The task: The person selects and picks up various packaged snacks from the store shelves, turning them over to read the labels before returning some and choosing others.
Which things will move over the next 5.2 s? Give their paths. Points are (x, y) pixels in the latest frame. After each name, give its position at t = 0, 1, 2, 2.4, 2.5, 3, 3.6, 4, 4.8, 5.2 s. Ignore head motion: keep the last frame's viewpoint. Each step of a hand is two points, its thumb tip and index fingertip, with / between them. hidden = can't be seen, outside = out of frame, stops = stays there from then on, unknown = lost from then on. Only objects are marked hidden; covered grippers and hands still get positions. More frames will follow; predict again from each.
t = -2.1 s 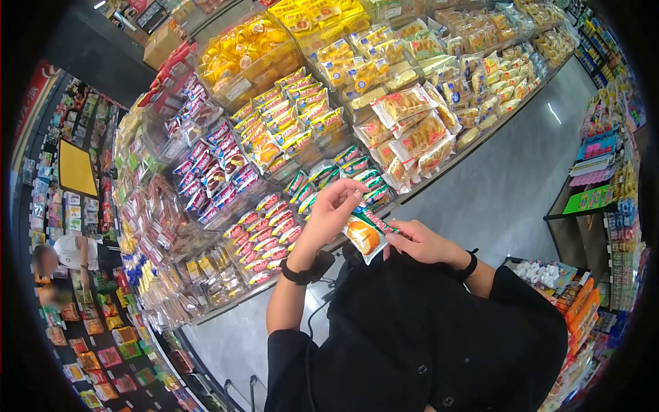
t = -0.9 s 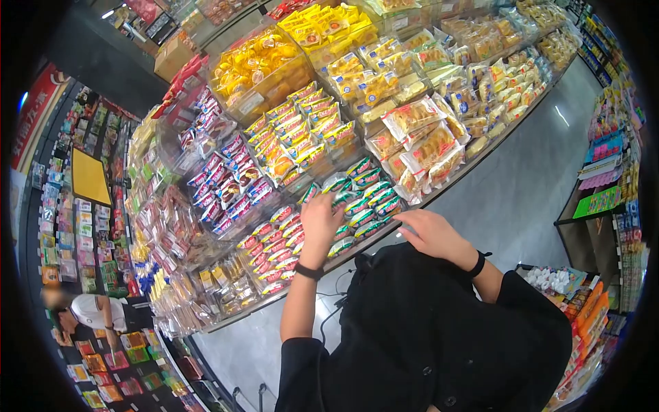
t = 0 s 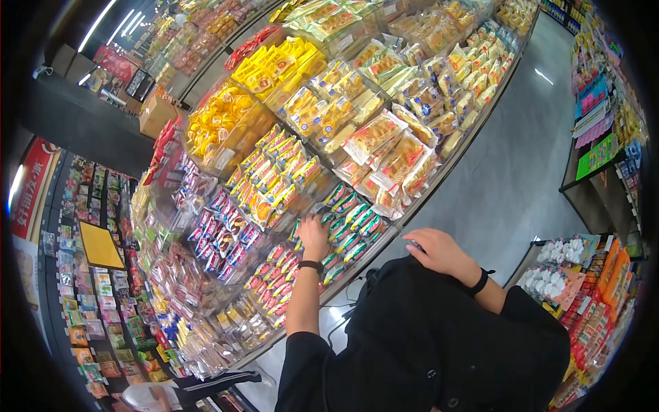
yellow cake packet: (306, 172) (306, 172) (306, 172) (306, 172) (306, 172) (306, 172) (308, 164) (377, 174) (387, 190) (396, 191)
left hand: (329, 221)/(320, 217) (366, 270)/(361, 266) (412, 328)/(414, 327) (396, 293)/(399, 294) (390, 277)/(389, 279) (311, 191)/(294, 176) (310, 174)/(302, 161) (373, 184)/(366, 167) (369, 191)/(383, 191) (376, 191)/(390, 188)
right hand: (411, 249)/(408, 239) (447, 238)/(447, 236) (486, 263)/(487, 262) (481, 223)/(481, 222) (476, 208)/(477, 208) (453, 187)/(451, 188) (454, 163)/(452, 164) (439, 161)/(429, 148) (403, 175)/(390, 182) (414, 179)/(399, 184)

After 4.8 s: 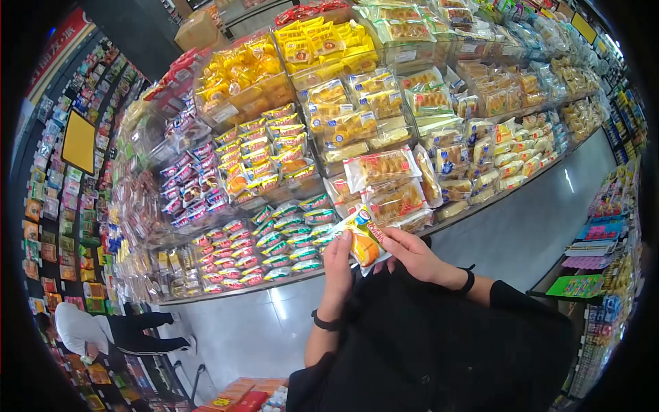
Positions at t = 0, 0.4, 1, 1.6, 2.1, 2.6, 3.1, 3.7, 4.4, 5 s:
yellow cake packet: (362, 239) (370, 246) (375, 254) (372, 253) (373, 254) (374, 254) (371, 259) (295, 168) stops
left hand: (344, 232)/(359, 237) (350, 237)/(366, 239) (360, 243)/(374, 248) (355, 243)/(370, 245) (357, 242)/(372, 244) (358, 245)/(373, 247) (367, 272)/(367, 249) (295, 176)/(286, 159) (296, 179)/(292, 163) (292, 179)/(285, 163)
right hand: (385, 239)/(369, 235) (393, 250)/(377, 242) (394, 258)/(379, 247) (390, 259)/(375, 246) (392, 258)/(377, 250) (392, 259)/(379, 250) (389, 266)/(379, 248) (414, 249)/(413, 231) (411, 247)/(409, 233) (412, 251)/(409, 237)

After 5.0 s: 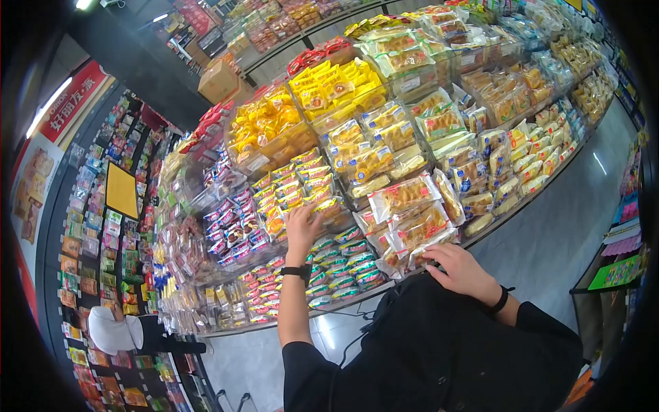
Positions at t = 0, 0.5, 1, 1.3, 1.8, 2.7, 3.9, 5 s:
yellow cake packet: (298, 223) (298, 223) (298, 223) (295, 220) (274, 224) (391, 279) (380, 290) (368, 272)
left hand: (323, 216)/(316, 203) (324, 211)/(314, 200) (295, 232)/(290, 219) (287, 230)/(286, 222) (271, 227)/(265, 217) (381, 256)/(376, 236) (372, 264)/(370, 245) (359, 278)/(362, 264)
right hand: (431, 270)/(427, 257) (431, 273)/(428, 260) (433, 272)/(430, 260) (433, 272)/(430, 260) (434, 272)/(432, 260) (420, 289)/(421, 296) (411, 297)/(412, 305) (406, 279)/(403, 272)

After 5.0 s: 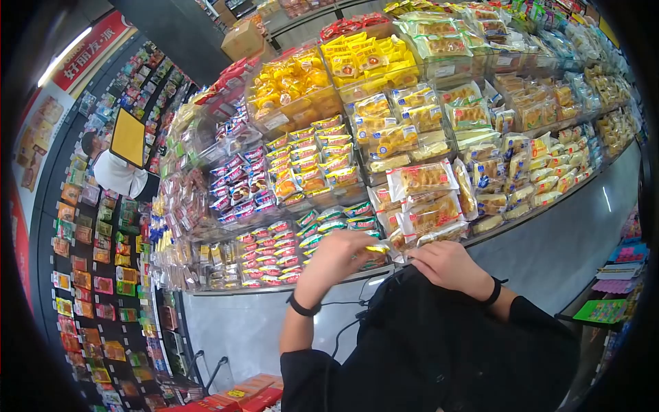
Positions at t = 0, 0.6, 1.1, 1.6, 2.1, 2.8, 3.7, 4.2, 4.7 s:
yellow cake packet: (381, 249) (309, 182) stops
yellow cake packet: (285, 186) hidden hidden (282, 185) (282, 179) (389, 231) (427, 257) (421, 260) (419, 266)
left hand: (369, 255)/(375, 240) (309, 189)/(307, 177) (313, 187)/(308, 179) (289, 195)/(283, 175) (285, 187)/(275, 171) (367, 233)/(393, 215) (405, 246)/(442, 228) (399, 257)/(435, 229) (399, 268)/(421, 251)
right hand: (417, 264)/(415, 255) (443, 260)/(442, 256) (441, 259)/(440, 255) (442, 259)/(442, 255) (444, 258)/(443, 254) (429, 252)/(419, 238) (435, 257)/(421, 266) (432, 259)/(417, 266) (413, 274)/(418, 256)

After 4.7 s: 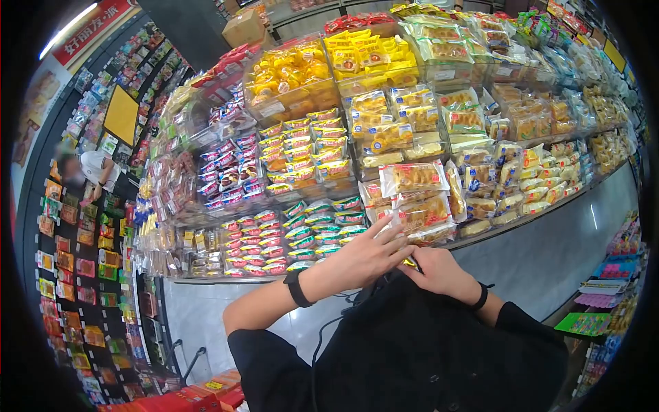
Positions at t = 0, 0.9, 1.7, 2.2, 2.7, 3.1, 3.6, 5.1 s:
yellow cake packet: (409, 262) (272, 164) (274, 168) stops
left hand: (389, 263)/(411, 246) (273, 168)/(270, 157) (277, 169)/(273, 162) (276, 196)/(269, 182) (361, 305)/(358, 300) (328, 320)/(320, 310) (273, 191)/(266, 173) (290, 157)/(288, 150)
right hand: (401, 269)/(407, 252) (427, 265)/(427, 251) (421, 263)/(423, 252) (442, 276)/(448, 274) (456, 299)/(458, 304) (448, 311)/(445, 316) (428, 326)/(423, 326) (385, 331)/(384, 332)

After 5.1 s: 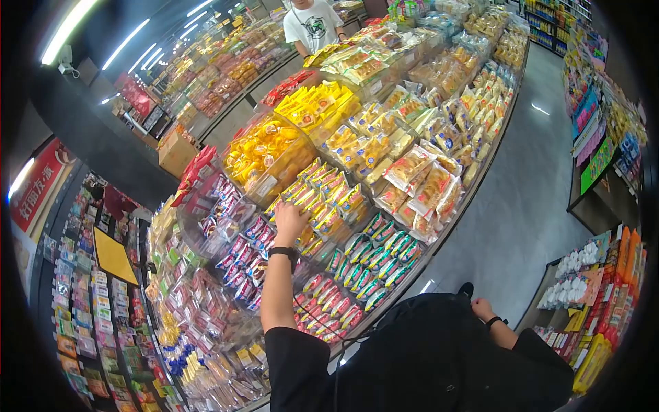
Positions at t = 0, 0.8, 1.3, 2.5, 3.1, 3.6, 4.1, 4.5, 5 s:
yellow cake packet: (300, 206) (308, 193) (345, 268) (304, 200) (303, 201) (300, 207) (287, 220) (288, 220) (278, 213)
left hand: (308, 213)/(302, 209) (288, 196)/(289, 191) (341, 244)/(353, 231) (299, 202)/(295, 199) (307, 208)/(303, 202) (303, 210)/(303, 207) (287, 230)/(284, 224) (291, 230)/(286, 227) (273, 220)/(268, 213)

